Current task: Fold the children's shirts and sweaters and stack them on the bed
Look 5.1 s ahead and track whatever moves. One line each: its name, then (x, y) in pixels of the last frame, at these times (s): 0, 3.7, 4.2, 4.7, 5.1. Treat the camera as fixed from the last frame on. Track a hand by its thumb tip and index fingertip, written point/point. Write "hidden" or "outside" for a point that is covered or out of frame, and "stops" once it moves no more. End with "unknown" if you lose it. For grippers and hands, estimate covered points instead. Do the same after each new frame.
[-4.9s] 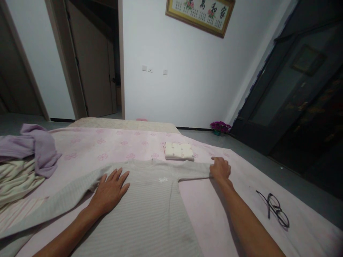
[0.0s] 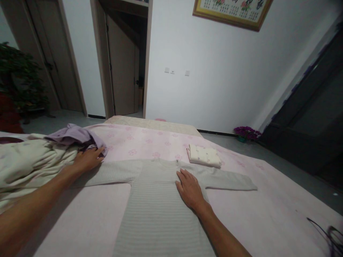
light grey striped long-sleeve shirt: (161, 207) (171, 205) (171, 205) stops
lilac garment: (78, 138) (85, 139) stops
left hand: (105, 155)/(106, 147) (158, 179)/(158, 170) stops

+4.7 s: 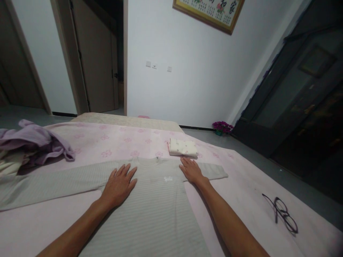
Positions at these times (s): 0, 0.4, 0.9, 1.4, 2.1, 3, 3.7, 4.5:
right hand: (181, 166)/(181, 159) (180, 191)/(179, 175) (192, 196)/(186, 186) (188, 187)/(183, 183) (218, 169)/(219, 166) (200, 163)/(198, 158) unknown

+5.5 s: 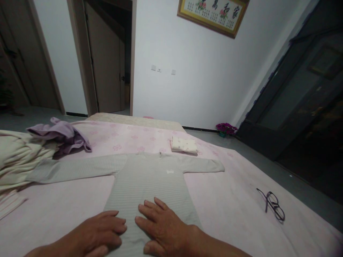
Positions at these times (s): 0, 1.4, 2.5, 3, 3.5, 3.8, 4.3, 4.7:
left hand: (107, 248)/(121, 238) (141, 177)/(144, 167) (117, 177)/(126, 176) unknown
right hand: (145, 249)/(138, 222) (160, 160)/(160, 152) (135, 183)/(136, 171) (135, 183)/(137, 171) unknown

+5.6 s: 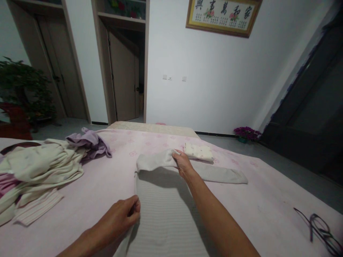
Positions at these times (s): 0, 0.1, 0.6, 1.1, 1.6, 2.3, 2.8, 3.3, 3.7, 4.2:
light grey striped long-sleeve shirt: (163, 204) (165, 203) (166, 201) (168, 200) stops
left hand: (135, 215)/(135, 216) (143, 218)/(144, 220) (147, 199)/(148, 200) (155, 159)/(155, 164) (143, 174)/(145, 172) (139, 237)/(147, 232) (150, 160)/(150, 157) (149, 163)/(152, 160) (156, 169)/(154, 162) (158, 174)/(157, 165)
right hand: (171, 155)/(170, 151) (174, 151)/(174, 147) (182, 150)/(180, 147) (156, 190)/(147, 187) (158, 200)/(148, 195) (158, 206)/(147, 200) (152, 216)/(144, 211) (137, 240)/(144, 224) (132, 247)/(136, 213) unknown

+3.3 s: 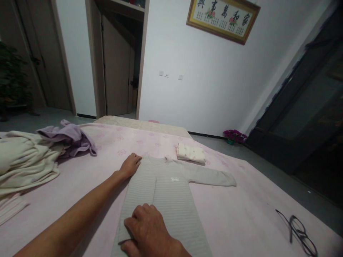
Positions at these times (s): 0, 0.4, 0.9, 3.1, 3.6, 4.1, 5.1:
light grey striped long-sleeve shirt: (159, 204) (160, 205) (160, 205) (154, 207) stops
left hand: (139, 162)/(142, 159) (147, 169)/(145, 162) (149, 175)/(148, 165) (130, 147)/(128, 145) (164, 196)/(177, 188) (183, 246)/(193, 244) (157, 247)/(173, 252)
right hand: (120, 254)/(130, 234) outside/(121, 221) unknown

